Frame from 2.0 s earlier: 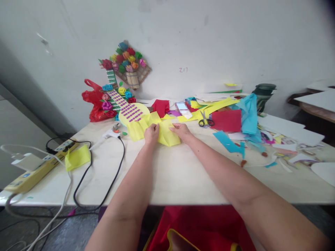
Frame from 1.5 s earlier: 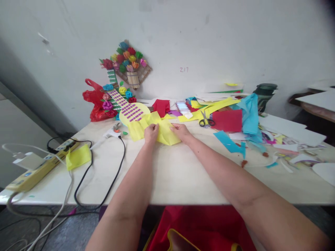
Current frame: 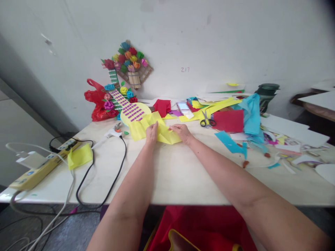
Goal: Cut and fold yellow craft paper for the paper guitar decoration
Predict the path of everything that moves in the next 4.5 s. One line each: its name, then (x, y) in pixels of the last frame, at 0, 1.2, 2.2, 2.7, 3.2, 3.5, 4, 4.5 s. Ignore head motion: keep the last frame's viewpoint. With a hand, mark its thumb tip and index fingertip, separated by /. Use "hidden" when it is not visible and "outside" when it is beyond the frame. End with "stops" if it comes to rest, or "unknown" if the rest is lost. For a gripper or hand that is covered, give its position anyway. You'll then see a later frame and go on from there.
left hand: (158, 123)/(158, 130) (162, 123)/(161, 130) (166, 125)/(163, 132) stops

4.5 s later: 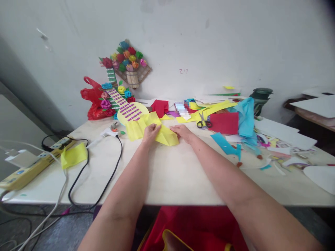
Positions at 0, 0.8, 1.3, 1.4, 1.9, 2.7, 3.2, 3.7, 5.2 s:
small yellow craft paper sheet: (166, 136) (169, 140) (169, 141) (169, 142) (170, 142) (169, 142) (168, 139) (167, 137) (164, 131)

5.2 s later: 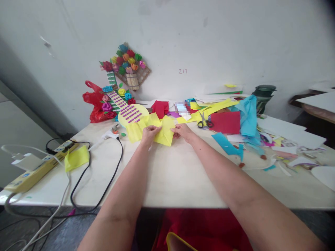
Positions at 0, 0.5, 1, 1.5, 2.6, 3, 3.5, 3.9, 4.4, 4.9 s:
left hand: (162, 127)/(158, 131) (161, 127)/(158, 130) (162, 125)/(159, 129) (161, 127)/(159, 131) (161, 132)/(159, 129) (159, 131)/(159, 128) (159, 134)/(165, 132) (159, 136)/(162, 130) (157, 135)/(162, 132) (156, 135)/(160, 129)
right hand: (170, 130)/(173, 131) (170, 130)/(173, 131) (166, 131)/(166, 129) (166, 134)/(168, 127) (164, 140)/(163, 132) (162, 141)/(160, 132) (161, 143)/(160, 136) stops

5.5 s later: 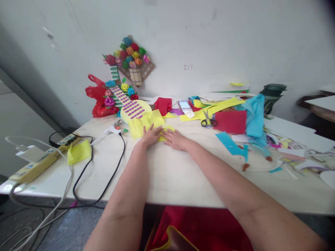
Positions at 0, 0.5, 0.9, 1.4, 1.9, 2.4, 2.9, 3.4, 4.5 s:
left hand: (160, 134)/(163, 127) (159, 133)/(164, 129) (163, 134)/(165, 127) (162, 135)/(166, 127) (164, 135)/(169, 134) (169, 135)/(168, 128) (168, 136)/(167, 129) (165, 136)/(164, 130) (164, 131)/(161, 135)
right hand: (163, 141)/(160, 134) (163, 142)/(161, 134) (165, 136)/(163, 131) (172, 137)/(169, 129) (176, 130)/(174, 124) (174, 132)/(172, 126) (170, 135)/(165, 130) (167, 139)/(163, 134) (167, 140)/(165, 133)

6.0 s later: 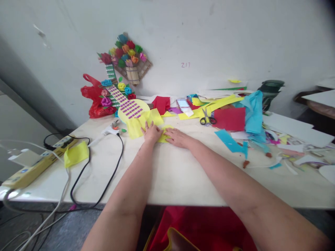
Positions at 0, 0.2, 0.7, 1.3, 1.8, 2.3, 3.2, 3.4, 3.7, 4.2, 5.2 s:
left hand: (163, 130)/(159, 132) (161, 130)/(160, 132) (159, 130)/(158, 128) (167, 133)/(168, 128) (165, 134)/(165, 127) (171, 140)/(167, 129) (172, 142)/(172, 133) stops
right hand: (166, 139)/(164, 134) (166, 139)/(163, 134) (166, 139)/(163, 134) (166, 139)/(163, 135) (166, 139)/(161, 134) (166, 137)/(161, 134) (174, 136)/(169, 132) (177, 132)/(171, 129) (176, 134)/(172, 134) stops

